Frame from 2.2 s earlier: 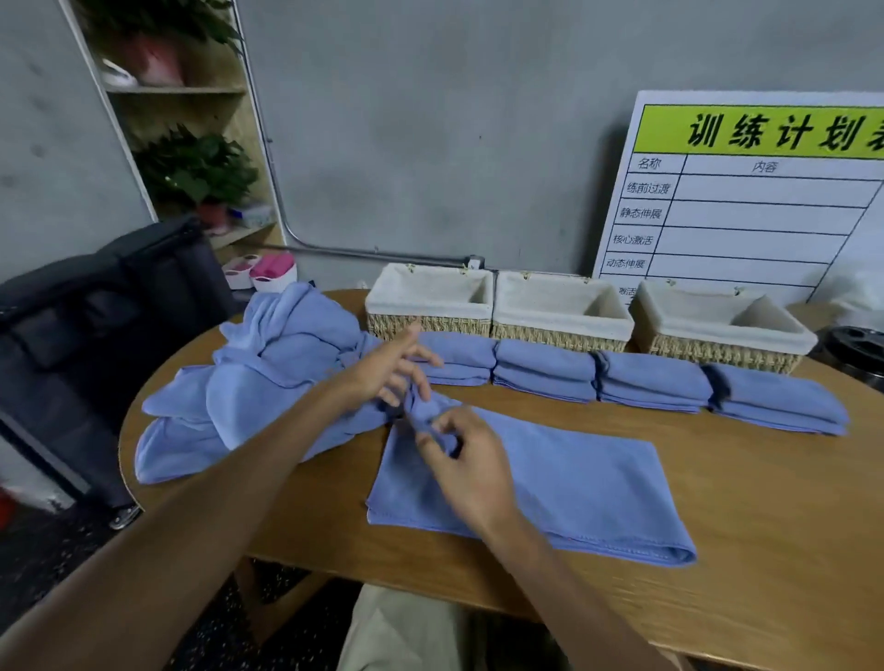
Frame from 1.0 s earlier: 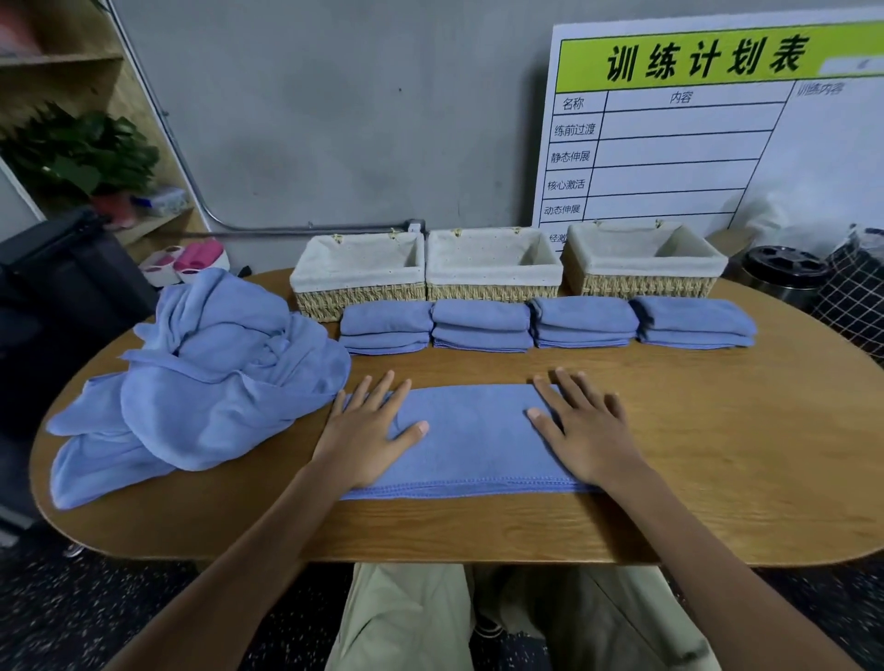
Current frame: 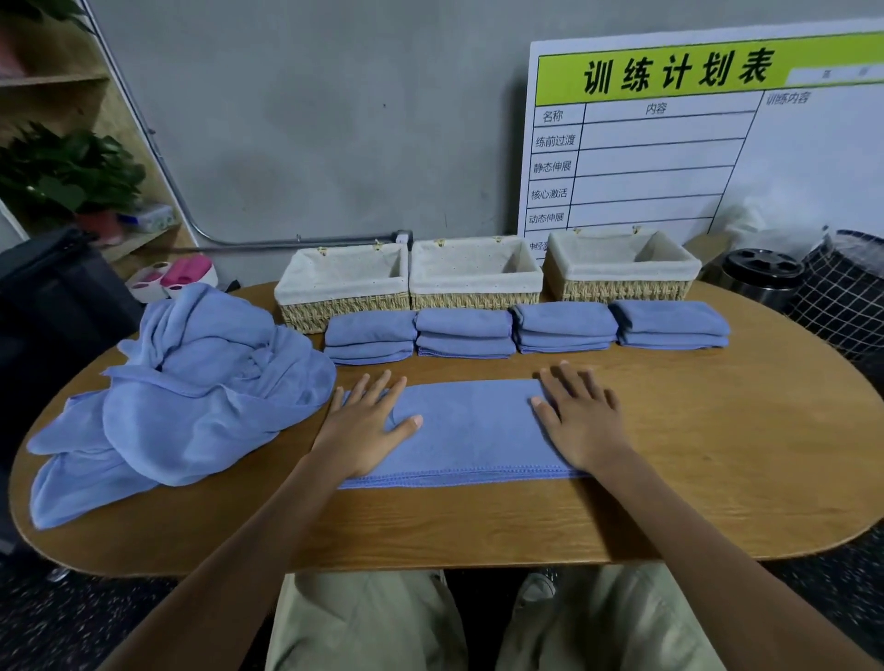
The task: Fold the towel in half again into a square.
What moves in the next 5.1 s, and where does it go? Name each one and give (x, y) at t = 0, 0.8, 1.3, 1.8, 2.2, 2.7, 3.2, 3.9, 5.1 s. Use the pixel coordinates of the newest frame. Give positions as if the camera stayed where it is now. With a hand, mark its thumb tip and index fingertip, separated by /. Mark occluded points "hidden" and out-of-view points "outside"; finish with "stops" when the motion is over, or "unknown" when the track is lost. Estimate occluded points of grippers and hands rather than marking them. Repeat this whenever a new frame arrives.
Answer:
blue towel: (467, 432) (584, 439) (599, 431) (539, 431) (479, 427) (482, 451) (480, 453) (473, 398) (460, 425)
left hand: (420, 419)/(404, 376) (645, 382)/(641, 382) (656, 365)/(656, 357) (522, 256)/(565, 300) (407, 291)/(451, 334) (479, 407)/(481, 381) (460, 443)/(437, 398) (451, 341)/(452, 341) (441, 415)/(418, 413)
right hand: (536, 397)/(544, 371) (670, 426)/(694, 418) (684, 426)/(706, 411) (597, 391)/(605, 363) (445, 441)/(447, 414) (495, 406)/(495, 386) (519, 426)/(541, 416) (497, 336)/(501, 330) (472, 413)/(497, 404)

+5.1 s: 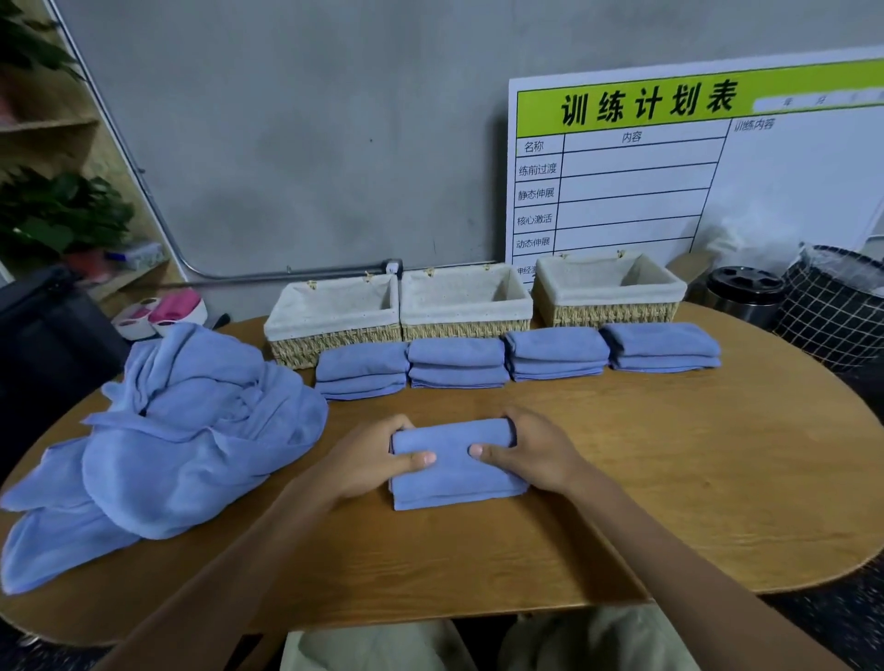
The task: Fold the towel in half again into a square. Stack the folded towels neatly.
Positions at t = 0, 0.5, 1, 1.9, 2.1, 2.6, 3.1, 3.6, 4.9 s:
blue towel: (456, 462) (457, 318) (457, 343) stops
blue towel: (193, 457) (193, 457) (193, 457) (193, 457) (193, 457) (193, 457) (192, 471) (199, 423) (452, 340)
left hand: (437, 452)/(412, 450) (426, 305)/(401, 300) (428, 337)/(412, 343) (428, 338)/(413, 343) (429, 338)/(419, 344) (230, 331)/(241, 334) (224, 422)/(231, 431) (223, 316)/(218, 327) (293, 114)/(275, 144)
right hand: (468, 448)/(493, 437) (479, 305)/(511, 301) (481, 333)/(511, 338) (480, 332)/(505, 334) (478, 332)/(499, 335) (392, 326)/(386, 331) (224, 459)/(236, 446) (248, 328)/(291, 354) (556, 204)/(616, 238)

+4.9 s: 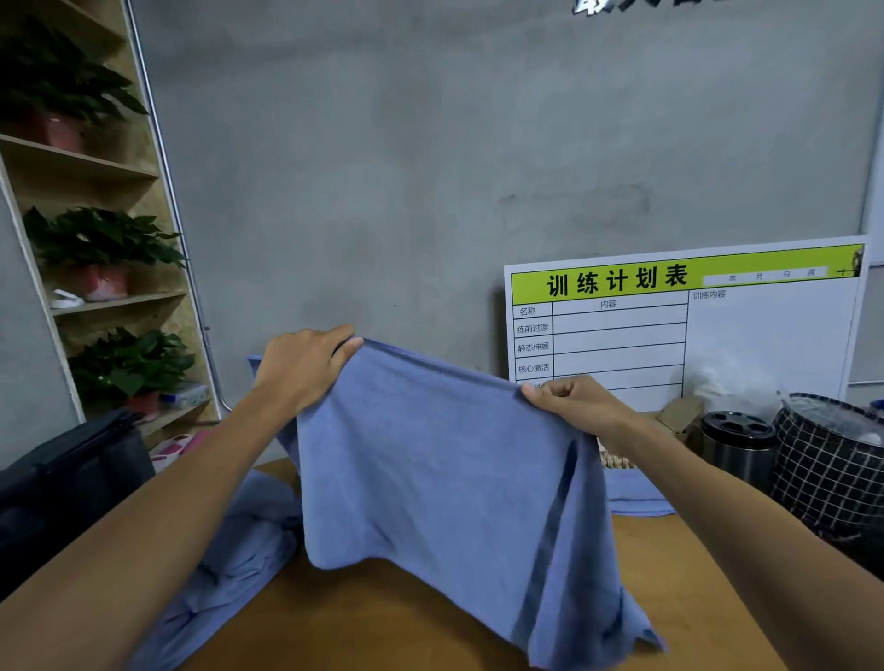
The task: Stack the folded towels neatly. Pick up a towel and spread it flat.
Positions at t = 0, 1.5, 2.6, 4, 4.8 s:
blue towel: (449, 484) (445, 467) (495, 632) (510, 627) (510, 627)
left hand: (354, 335)/(339, 349) (282, 347)/(263, 367) (362, 530)/(362, 528) (349, 576)/(354, 570) (405, 603)/(401, 564)
right hand: (518, 390)/(559, 412) (589, 331)/(658, 360) (576, 503)/(592, 510) (578, 553)/(578, 526) (618, 561)/(615, 539)

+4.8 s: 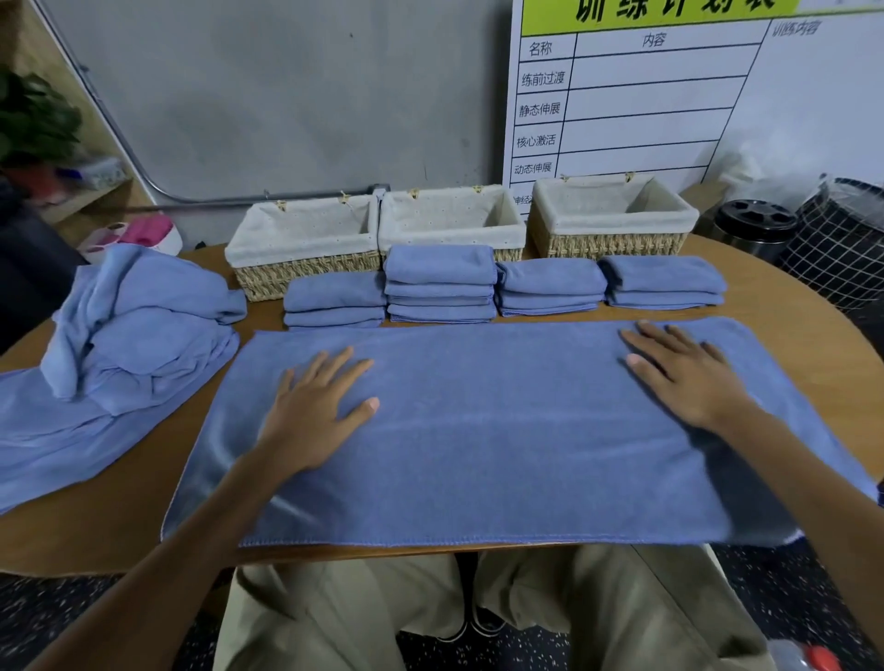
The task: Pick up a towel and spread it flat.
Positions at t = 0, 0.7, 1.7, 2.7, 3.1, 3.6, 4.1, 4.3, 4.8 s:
blue towel: (497, 429) (497, 429) (497, 429) (499, 434) (490, 436) (491, 422) (493, 406) stops
left hand: (372, 402)/(369, 360) (341, 411)/(329, 373) (331, 390)/(332, 389) (355, 347)/(358, 340) (359, 337)/(348, 346) (338, 314)/(317, 319) (344, 386)/(325, 385) (333, 368)/(318, 367) (314, 388)/(314, 385)
right hand: (628, 357)/(623, 334) (564, 359)/(559, 330) (643, 363)/(641, 367) (605, 306)/(600, 316) (602, 312)/(608, 321) (639, 292)/(643, 309) (607, 369)/(614, 374) (604, 341)/(605, 351) (633, 358)/(629, 365)

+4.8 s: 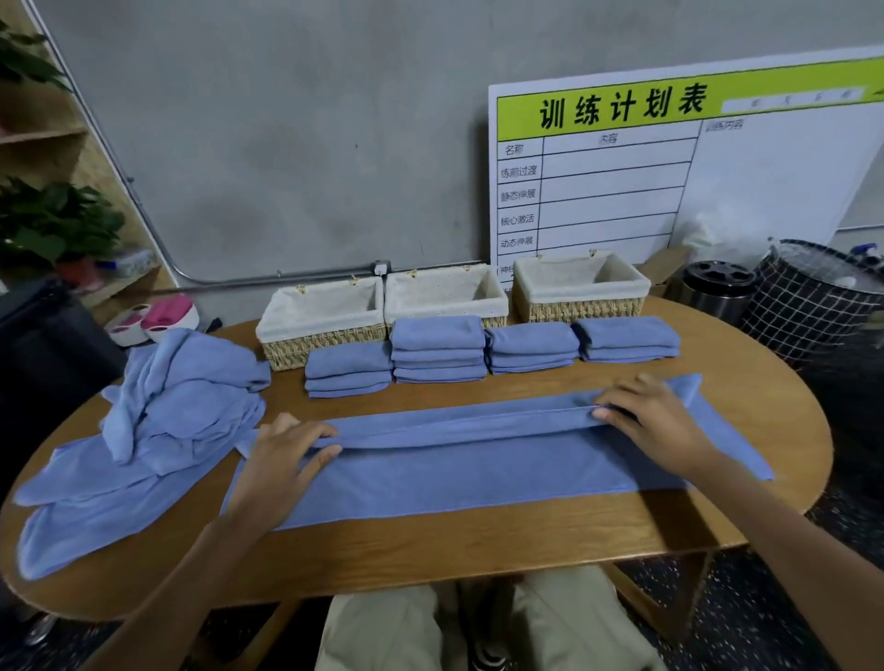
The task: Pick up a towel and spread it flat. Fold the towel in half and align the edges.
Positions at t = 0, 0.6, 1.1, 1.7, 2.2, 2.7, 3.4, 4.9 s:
blue towel: (490, 454) (484, 449) (485, 455) (485, 455) (485, 455) (485, 455) (485, 455) (519, 456)
left hand: (335, 442)/(334, 440) (334, 503)/(344, 490) (425, 434)/(431, 406) (334, 474)/(320, 434) (358, 459)/(344, 420) (332, 479)/(318, 431) (405, 463)/(384, 422) (715, 377)/(720, 357)
right hand: (598, 404)/(598, 411) (628, 483)/(622, 458) (562, 408)/(560, 409) (537, 441)/(538, 401) (537, 441)/(539, 400) (592, 433)/(595, 395) (671, 429)/(675, 396) (757, 415)/(767, 434)

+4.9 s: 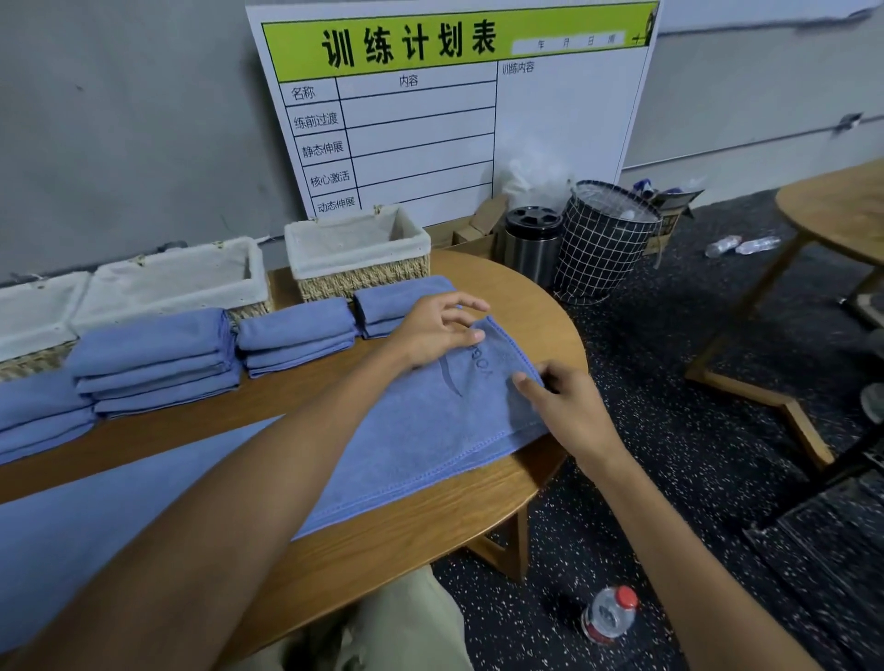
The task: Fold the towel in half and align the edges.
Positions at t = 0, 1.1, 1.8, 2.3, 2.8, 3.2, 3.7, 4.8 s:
blue towel: (297, 470) (83, 540) (97, 548) (158, 514) (158, 514) (158, 514) (162, 515) (235, 485)
left hand: (482, 338)/(486, 314) outside outside (73, 526)/(79, 464) (23, 528)/(19, 471) (331, 419)/(344, 382) (280, 439)/(282, 433) (341, 379)/(345, 370)
right hand: (514, 374)/(525, 392) outside outside (62, 504)/(114, 461) (214, 467)/(292, 415) (329, 439)/(338, 442) (256, 489)/(282, 487) (335, 432)/(347, 431)

